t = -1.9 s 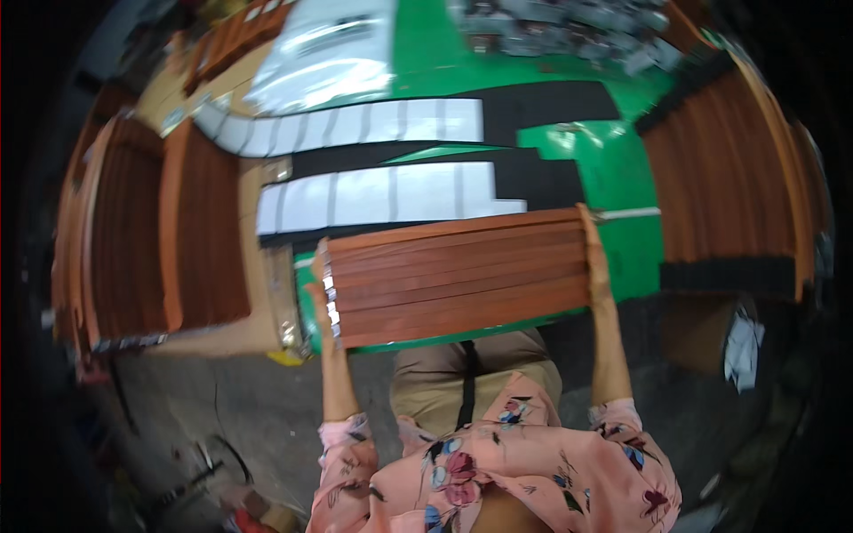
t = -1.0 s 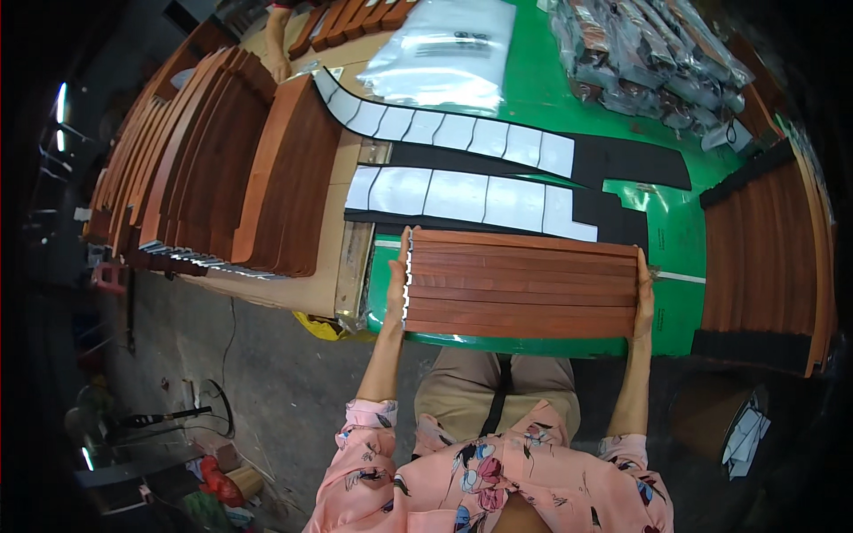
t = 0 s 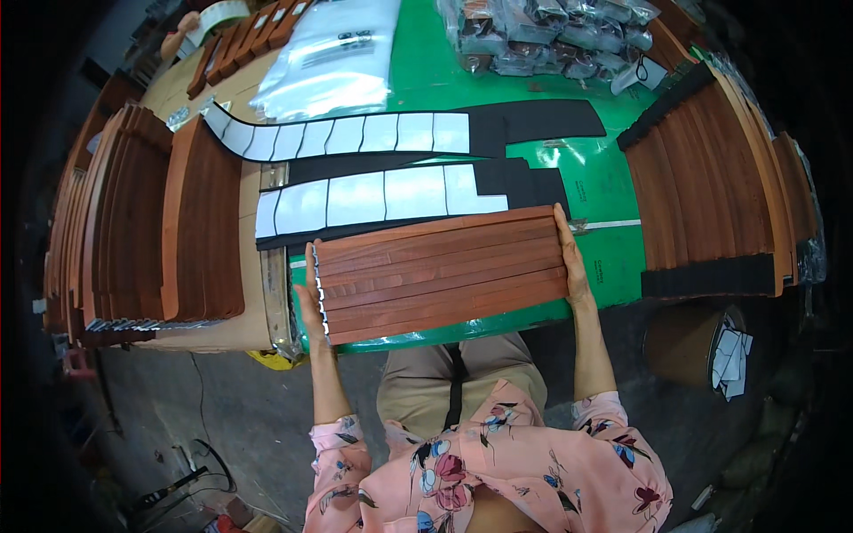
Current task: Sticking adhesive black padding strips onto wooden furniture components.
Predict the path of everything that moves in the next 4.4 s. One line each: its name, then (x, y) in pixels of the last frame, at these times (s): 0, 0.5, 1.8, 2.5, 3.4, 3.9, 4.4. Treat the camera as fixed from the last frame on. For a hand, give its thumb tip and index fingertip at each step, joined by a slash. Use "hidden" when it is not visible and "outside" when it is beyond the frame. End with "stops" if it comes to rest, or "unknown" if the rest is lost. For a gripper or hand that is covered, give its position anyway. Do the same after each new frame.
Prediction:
stack of wooden boards: (443, 274) (440, 278) (437, 289) stops
left hand: (293, 284)/(309, 248) (291, 288)/(310, 248) (287, 296)/(307, 260) (303, 292)/(321, 257) (310, 295)/(330, 267) (297, 291)/(322, 255) (305, 293)/(322, 267)
right hand: (568, 243)/(557, 210) (566, 232)/(551, 210) (585, 249)/(565, 221) (567, 253)/(552, 230) (571, 261)/(557, 235) (590, 258)/(574, 224) (577, 259)/(558, 233)

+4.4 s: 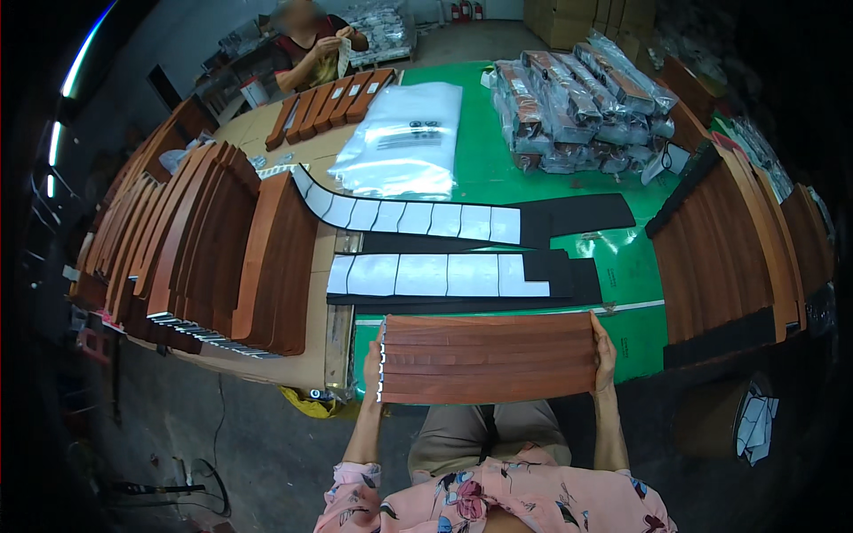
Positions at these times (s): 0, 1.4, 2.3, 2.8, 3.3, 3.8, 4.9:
stack of wooden boards: (488, 358) (506, 413) (487, 392) (491, 387) (505, 384) (535, 375) (550, 370)
left hand: (368, 343)/(385, 324) (383, 407)/(411, 410) (373, 435)/(378, 416) (360, 414)/(378, 408) (374, 420)/(389, 412) (396, 393)/(409, 387) (434, 343)/(443, 344)
right hand: (609, 335)/(595, 312) (604, 328)/(590, 356) (610, 340)/(586, 336) (611, 337)/(589, 333) (619, 328)/(597, 328) (651, 335)/(633, 331) (660, 377)/(645, 369)

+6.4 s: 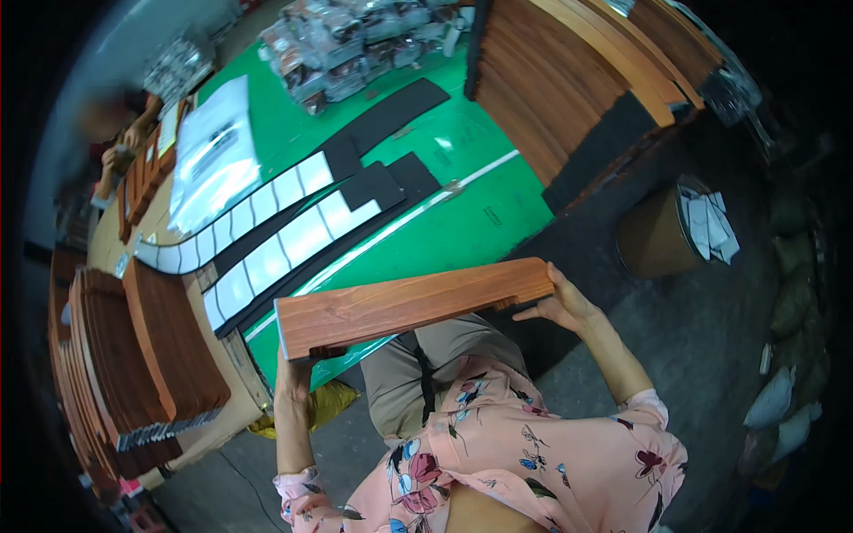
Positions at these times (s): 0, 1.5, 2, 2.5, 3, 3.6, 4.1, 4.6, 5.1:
stack of wooden boards: (416, 304) (428, 213) (451, 206) (492, 203) (495, 179) (498, 152) (507, 145) (507, 137) (493, 136)
left hand: (289, 322)/(308, 317) (400, 333)/(398, 313) (459, 333)/(435, 314) (502, 331)/(485, 295) (467, 196)/(467, 197) (463, 167)/(471, 179) (481, 155)/(476, 161) (479, 151)/(479, 154) (377, 299)/(372, 284)
right hand: (549, 262)/(516, 265) (462, 85)/(448, 116) (537, 193)/(523, 185) (558, 300)/(535, 279) (543, 272)/(533, 252) (534, 260)/(533, 249) (545, 238)/(536, 228) (545, 241)/(542, 224) (499, 285)/(494, 285)

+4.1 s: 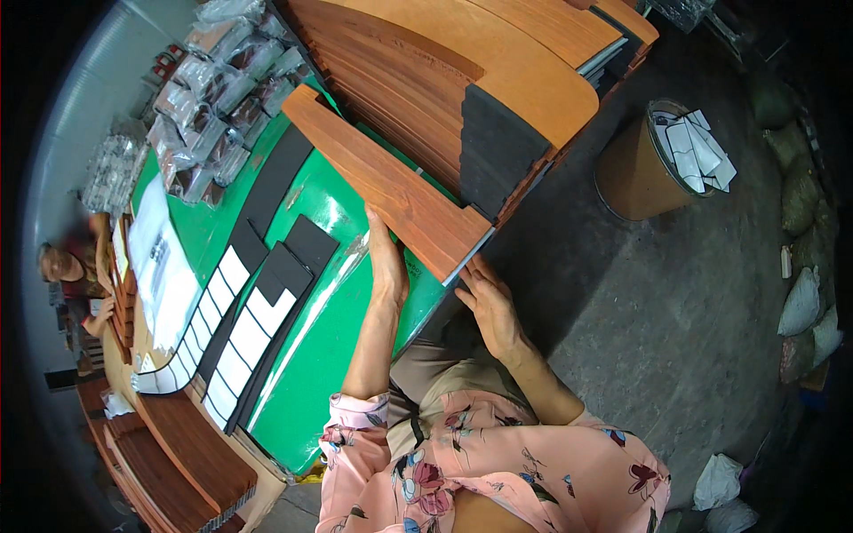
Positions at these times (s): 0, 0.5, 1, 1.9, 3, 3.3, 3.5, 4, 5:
notched wooden board: (168, 457) (168, 457) (168, 457) (183, 448) (302, 399) stops
black adhesive pad: hidden hidden hidden hidden hidden (283, 260) (287, 254) (282, 257) (356, 401)
left hand: (367, 205)/(380, 196) (373, 191)/(385, 182) (325, 382)/(319, 366) (218, 469)/(192, 467) (316, 401)/(301, 387) (300, 340)/(284, 329) (307, 329)/(291, 319) (305, 329)/(289, 318) (328, 411)/(291, 393)
right hand: (476, 274)/(472, 252) (479, 274)/(478, 244) (443, 333)/(438, 334) (339, 392)/(339, 392) (325, 294)/(308, 277) (293, 288)/(282, 285) (296, 280)/(294, 280) (279, 261)/(276, 255) (366, 409)/(352, 399)

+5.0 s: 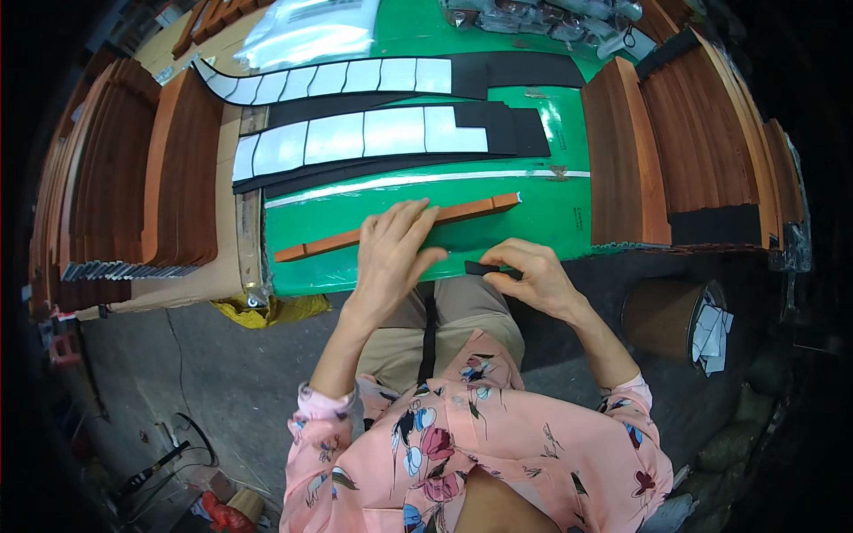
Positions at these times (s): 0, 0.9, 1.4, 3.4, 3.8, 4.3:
black adhesive pad: (488, 269) (547, 255) (544, 229) (500, 221) stops
left hand: (441, 256)/(434, 208) (409, 223)/(426, 224) (371, 232)/(365, 218) (485, 230)/(482, 214) stops
right hand: (489, 282)/(487, 264) (542, 273)/(541, 253) (544, 244)/(543, 225) (509, 228)/(505, 212) stops

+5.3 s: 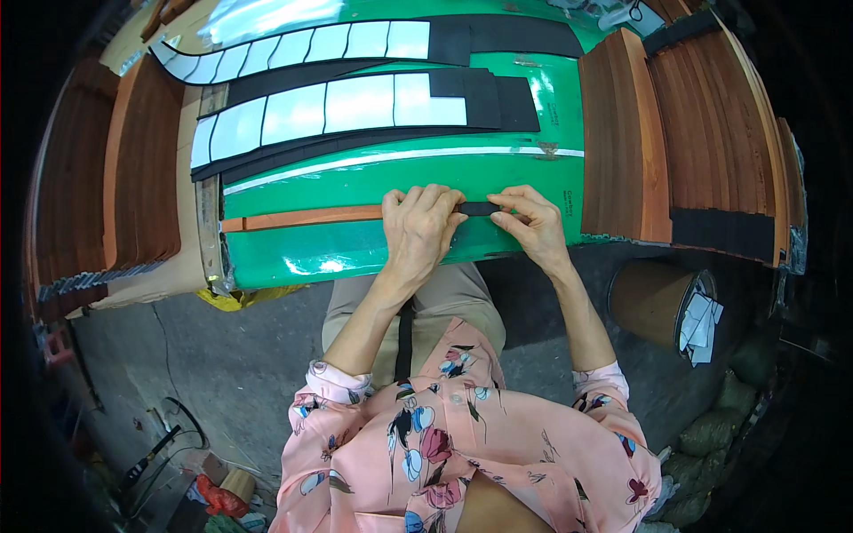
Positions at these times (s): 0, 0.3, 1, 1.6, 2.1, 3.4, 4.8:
notched wooden board: (360, 213) (362, 216) (360, 219) (377, 214) (399, 201) (419, 215) (422, 213)
black adhesive pad: (478, 208) (480, 211) (484, 214) (489, 212) (521, 196) (539, 196) (542, 195)
left hand: (460, 216)/(459, 200) (461, 221)/(461, 203) (455, 224)/(467, 210) (267, 233)/(251, 216) (189, 210)/(184, 193) (272, 237)/(283, 216) (278, 235)/(287, 217)
right hand: (493, 219)/(490, 199) (493, 222)/(490, 201) (493, 217)/(495, 199) (504, 203)/(495, 203) (544, 187)/(538, 179) (457, 101)/(459, 92) (459, 100)/(462, 90)

